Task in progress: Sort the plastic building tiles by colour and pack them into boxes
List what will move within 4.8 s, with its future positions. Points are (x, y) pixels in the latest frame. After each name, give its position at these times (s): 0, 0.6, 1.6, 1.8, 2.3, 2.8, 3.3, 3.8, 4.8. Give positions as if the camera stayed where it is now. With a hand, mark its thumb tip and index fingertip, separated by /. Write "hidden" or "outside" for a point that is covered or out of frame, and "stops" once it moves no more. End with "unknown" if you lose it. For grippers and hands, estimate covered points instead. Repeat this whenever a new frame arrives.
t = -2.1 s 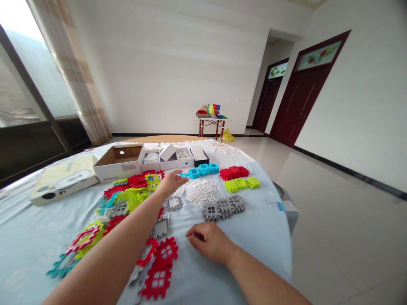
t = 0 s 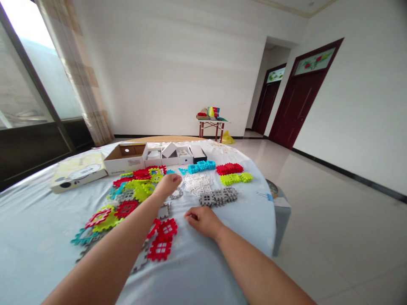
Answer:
grey cut-out square tile: (176, 194) (176, 194) (176, 194) (176, 194) (173, 191) (175, 194) (188, 186) (232, 187) (233, 190)
left hand: (181, 180)/(182, 182) (177, 194)/(174, 192) (175, 194)/(172, 189) (175, 198)/(172, 192) (175, 190)/(174, 194) (175, 194)/(171, 190) (189, 192)/(185, 182) (233, 192)/(228, 183) (235, 198)/(231, 184)
right hand: (188, 218)/(185, 219) (188, 219)/(184, 220) (188, 219)/(184, 220) (188, 219)/(184, 220) (188, 220)/(184, 220) (188, 220)/(184, 219) (189, 226)/(186, 223) stops

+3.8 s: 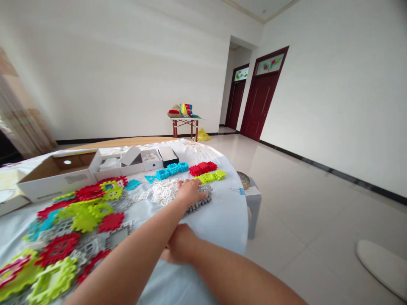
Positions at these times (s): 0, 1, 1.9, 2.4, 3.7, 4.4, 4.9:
grey cut-out square tile: (205, 190) (207, 193) (204, 193) (204, 195) (203, 198) (203, 198) hidden
solid red square tile: (111, 222) (111, 222) (111, 222) (111, 222) (111, 223) (139, 200) (213, 161)
left hand: (206, 196)/(201, 186) (209, 201)/(204, 186) (210, 196)/(201, 187) (211, 203)/(204, 186) (107, 232)/(124, 211) (144, 210)/(145, 186) (101, 213)/(102, 202)
right hand: (158, 249)/(157, 244) (158, 249)/(148, 232) (157, 249)/(148, 234) (157, 248)/(147, 235) (160, 239)/(157, 240) (143, 204)/(148, 204) (217, 160)/(218, 158)

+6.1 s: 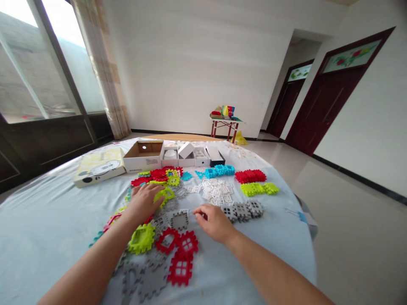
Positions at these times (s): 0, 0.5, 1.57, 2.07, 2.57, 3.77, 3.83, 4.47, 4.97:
lime green window tile: (167, 195) (163, 193) (247, 177) (257, 185) hidden hidden hidden hidden hidden
grey window tile: (181, 192) (181, 192) (181, 192) (181, 192) (181, 192) (183, 202) (183, 201) (201, 205) (202, 204)
left hand: (165, 196)/(166, 190) (169, 190)/(169, 188) (181, 189)/(179, 190) (170, 183)/(168, 183) (131, 180)/(130, 180) (121, 192)/(122, 192) stops
right hand: (198, 215)/(191, 215) (199, 223)/(193, 221) (248, 184)/(251, 176) (257, 183)/(258, 178) (198, 198)/(195, 193) (186, 207)/(184, 206) (186, 206)/(185, 206) (202, 196)/(199, 193) (198, 211)/(200, 200)

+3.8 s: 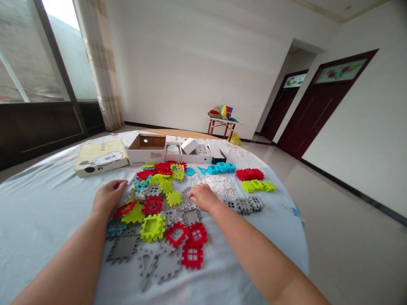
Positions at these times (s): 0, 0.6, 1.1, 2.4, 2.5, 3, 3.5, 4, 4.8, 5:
grey window tile: (188, 194) (206, 198) (206, 197) (227, 194) (233, 203) (233, 206) (231, 206) hidden hidden hidden
solid grey square tile: (191, 216) (191, 216) (191, 216) (191, 216) (191, 216) (191, 216) (192, 215) (201, 189) (202, 195) (223, 193)
right hand: (191, 199)/(190, 199) (207, 190)/(204, 187) (203, 204)/(204, 194) (228, 202)/(220, 185) (240, 202)/(230, 187) (230, 205)/(223, 192) (196, 213)/(193, 208) (208, 199)/(206, 197) (203, 203)/(201, 190) (225, 202)/(217, 188)

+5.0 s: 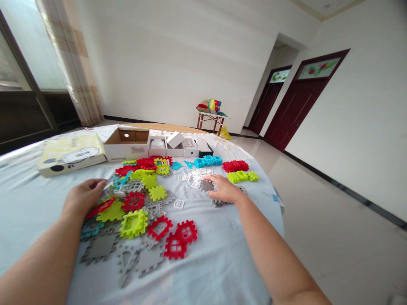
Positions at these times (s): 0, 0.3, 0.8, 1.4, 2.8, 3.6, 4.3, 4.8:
solid grey square tile: (207, 186) (217, 195) stops
red four-pane window tile: (186, 232) (186, 232) (186, 232) (186, 232) (169, 208) (171, 194) (227, 162) (224, 163)
red four-pane window tile: (176, 247) (176, 247) (176, 247) (176, 247) (177, 209) (175, 196) (182, 201) (182, 201)
right hand: (209, 194)/(202, 180) (221, 197)/(212, 184) (179, 208)/(176, 200) (181, 211)/(181, 197) (174, 220)/(172, 208) (172, 205)/(174, 191) (223, 165)/(228, 161) (221, 160)/(224, 156)

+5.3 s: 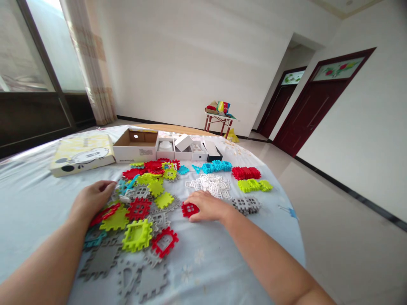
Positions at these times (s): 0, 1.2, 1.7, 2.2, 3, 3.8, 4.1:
red four-pane window tile: (190, 209) (190, 191) (246, 168) (247, 170) hidden hidden hidden
solid lime green square tile: (164, 201) (164, 201) (164, 201) (164, 201) (163, 202) (248, 178) (254, 182)
right hand: (190, 222)/(183, 206) (193, 198)/(191, 186) (246, 169)/(248, 166) (247, 166)/(249, 164) (169, 206)/(166, 199) (252, 181)/(251, 176) (259, 183)/(257, 179)

